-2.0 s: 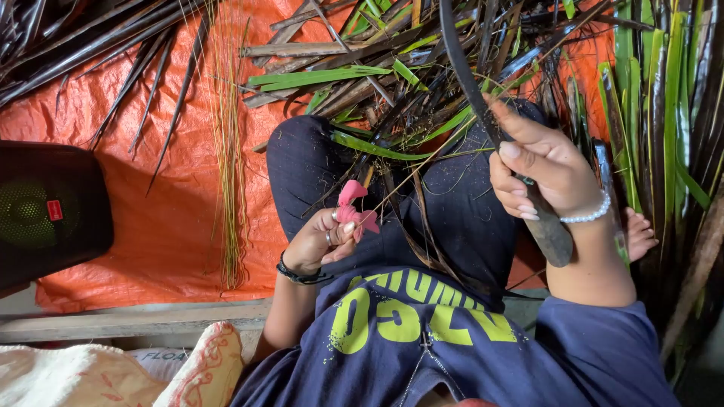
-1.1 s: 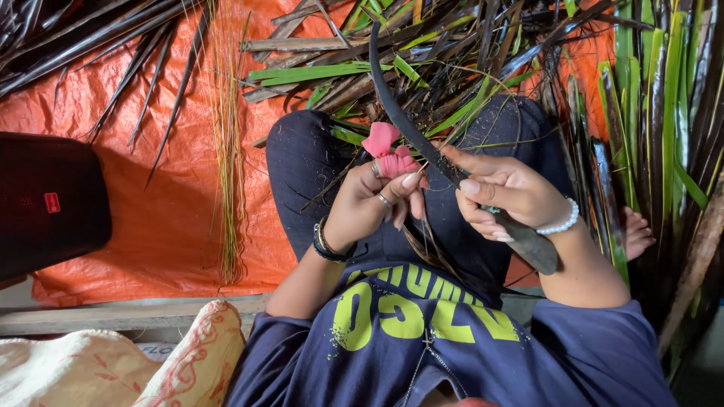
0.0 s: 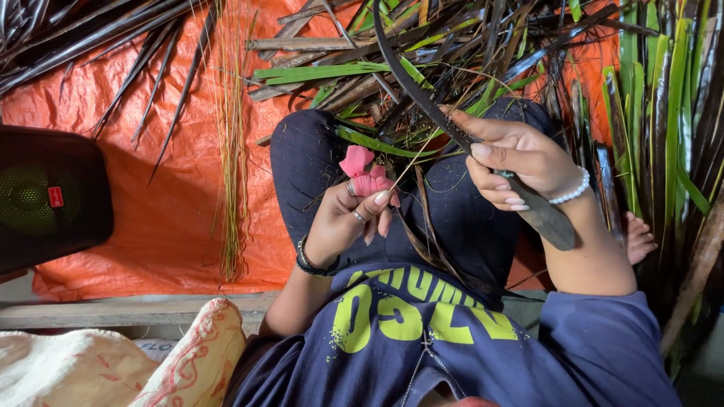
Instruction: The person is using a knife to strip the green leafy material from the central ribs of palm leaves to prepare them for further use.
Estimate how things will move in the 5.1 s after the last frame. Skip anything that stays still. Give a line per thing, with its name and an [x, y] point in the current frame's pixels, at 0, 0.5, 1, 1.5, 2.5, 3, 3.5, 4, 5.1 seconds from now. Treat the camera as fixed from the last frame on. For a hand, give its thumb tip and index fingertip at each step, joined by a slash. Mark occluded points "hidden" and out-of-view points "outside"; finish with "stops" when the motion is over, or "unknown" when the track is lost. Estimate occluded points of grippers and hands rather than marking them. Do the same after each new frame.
curved knife with wooden handle: [462, 138] [585, 57] [706, 93] [397, 191] [467, 144] [487, 124] [609, 53] [514, 119] [473, 111]
long thin palm leaf rib: [441, 130] [443, 143] [375, 124] [406, 131] [425, 140] [428, 138] [428, 137] [328, 103] [94, 155]
left hand: [385, 194]/[394, 199] [365, 205]/[374, 218] [338, 204]/[345, 203] [374, 192]/[376, 184] [378, 203]/[384, 202] [370, 212]/[375, 202] [361, 212]/[367, 208] [321, 153]/[331, 156] [136, 162]/[137, 162]
right hand: [478, 151]/[446, 115] [588, 49]/outside outside [416, 203]/[388, 164] [479, 146]/[440, 116] [493, 136]/[462, 97] [612, 7]/[616, 19] [521, 93]/[506, 109] [482, 92]/[472, 71]

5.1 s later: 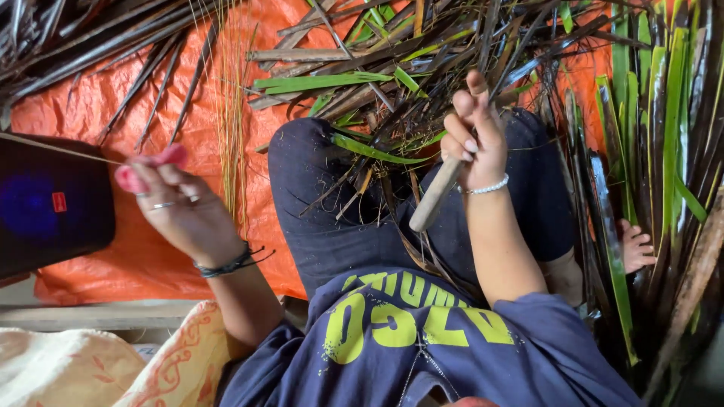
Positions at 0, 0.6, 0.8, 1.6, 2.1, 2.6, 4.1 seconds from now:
curved knife with wooden handle: [473, 119] [394, 183] [414, 174] [418, 173] [409, 204] [432, 184] [432, 167]
long thin palm leaf rib: [102, 159] [179, 164] [186, 176] [388, 163] [427, 142] stops
left hand: [141, 167]/[143, 166] [235, 168]/[244, 164] [229, 173]/[237, 168] [379, 188]/[364, 189] [373, 179]/[379, 178] [360, 188]/[367, 188] [389, 182]/[399, 181]
right hand: [481, 100]/[472, 79] [392, 167]/[373, 145] [415, 151]/[392, 124] [424, 179]/[412, 143] [418, 202]/[390, 167] [439, 183]/[411, 143] [442, 174]/[424, 147]

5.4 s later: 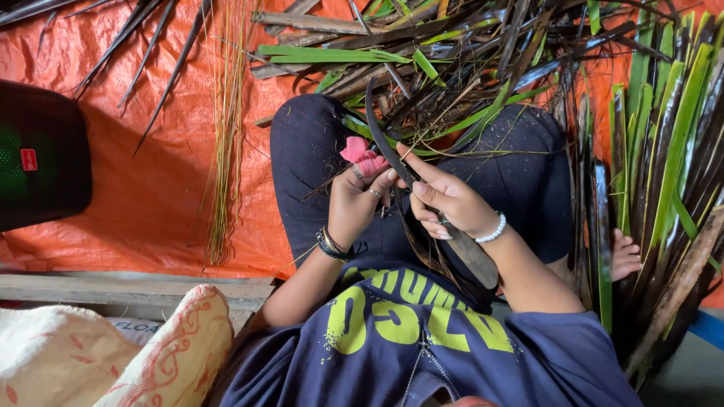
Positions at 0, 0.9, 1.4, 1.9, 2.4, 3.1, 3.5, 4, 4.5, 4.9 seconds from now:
curved knife with wooden handle: [412, 182] [444, 151] [489, 139] [474, 167] [515, 153] [495, 140] [423, 182] [469, 168] [544, 118] [425, 198]
long thin palm leaf rib: [430, 130] [423, 121] [438, 144] [420, 139] [415, 139] [433, 153] [436, 142] [425, 148] [430, 146] [438, 146]
left hand: [398, 171]/[397, 159] [389, 170]/[392, 163] [399, 184]/[404, 177] [385, 182]/[391, 184] [378, 189]/[378, 182] [401, 191]/[397, 181] [402, 186]/[396, 176] [397, 185]/[394, 178] [395, 188]/[391, 180] [402, 185]/[397, 175]
right hand: [418, 186]/[400, 149] [450, 152]/[445, 102] [489, 120]/[464, 87] [474, 144]/[446, 116] [520, 133]/[498, 96] [493, 118]/[485, 134] [431, 178]/[413, 144] [471, 152]/[443, 119] [500, 163]/[491, 137] [430, 192]/[405, 166]

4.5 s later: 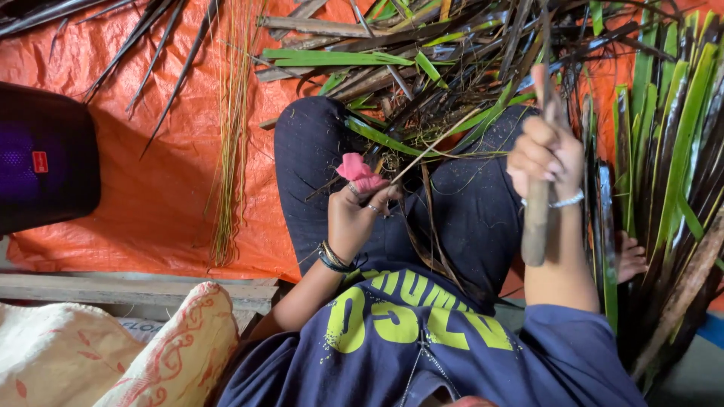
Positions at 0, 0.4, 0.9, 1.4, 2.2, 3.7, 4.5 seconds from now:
curved knife with wooden handle: [545, 119] [427, 199] [508, 167] [491, 163] [463, 188] [451, 202] [444, 196]
long thin palm leaf rib: [432, 147] [440, 147] [435, 146] [436, 150] [445, 141] [455, 143] [451, 153]
left hand: [397, 189]/[393, 181] [404, 186]/[400, 176] [396, 188]/[396, 183] [400, 189]/[399, 183] [400, 191]/[400, 185] [391, 196]/[397, 204] [395, 193]/[400, 192]
right hand: [502, 163]/[493, 138] [433, 193]/[407, 167] [495, 157]/[469, 124] [489, 148]/[468, 111] [461, 181]/[434, 148] [452, 193]/[420, 168] [453, 191]/[423, 166]

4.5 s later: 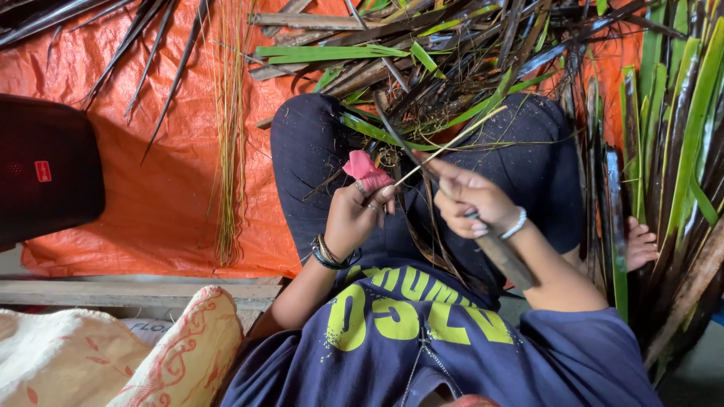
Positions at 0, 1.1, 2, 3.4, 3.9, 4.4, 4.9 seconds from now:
curved knife with wooden handle: [441, 189] [443, 196] [464, 168] [492, 148] [439, 199] [450, 192] [442, 197]
long thin palm leaf rib: [447, 145] [440, 144] [428, 151] [436, 151] [438, 140] [444, 141] [449, 139]
left hand: [390, 187]/[396, 186] [393, 190]/[396, 200] [383, 199]/[386, 209] [385, 190]/[393, 197] [390, 183]/[396, 188] [391, 188]/[392, 188] [389, 193]/[392, 193]
right hand: [450, 183]/[418, 159] [445, 189]/[411, 167] [469, 167]/[440, 133] [495, 144]/[470, 102] [436, 188]/[405, 161] [449, 179]/[413, 155] [441, 188]/[410, 160]

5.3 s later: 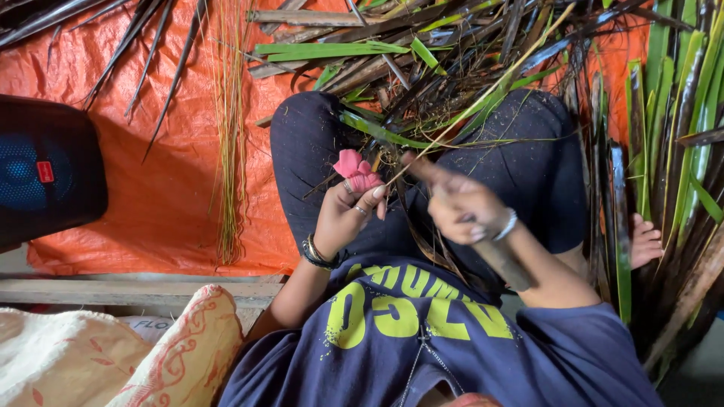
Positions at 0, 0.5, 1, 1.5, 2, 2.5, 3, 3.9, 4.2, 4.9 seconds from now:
curved knife with wooden handle: [443, 198] [444, 192] [544, 119] [545, 124] [471, 174] [467, 178] [416, 188] [426, 197] [504, 149] [479, 177]
long thin palm leaf rib: [452, 127] [447, 117] [439, 144] [338, 167] [307, 187] [408, 95] [450, 107] [445, 138] [429, 152] [411, 152]
left hand: [385, 185]/[389, 198] [382, 182]/[386, 193] [372, 183]/[373, 202] [376, 195]/[385, 199] [409, 156]/[412, 132] [383, 161]/[393, 139] [392, 176]/[401, 176] [383, 182]/[389, 182] [369, 188]/[374, 197] [351, 190]/[356, 201]
right hand: [442, 191]/[408, 158] [437, 186]/[414, 150] [540, 126]/[509, 87] [549, 133]/[552, 92] [477, 174]/[453, 135] [477, 196]/[456, 139] [434, 205]/[420, 152] [431, 193]/[407, 156] [506, 140]/[484, 100] [478, 162]/[446, 120]

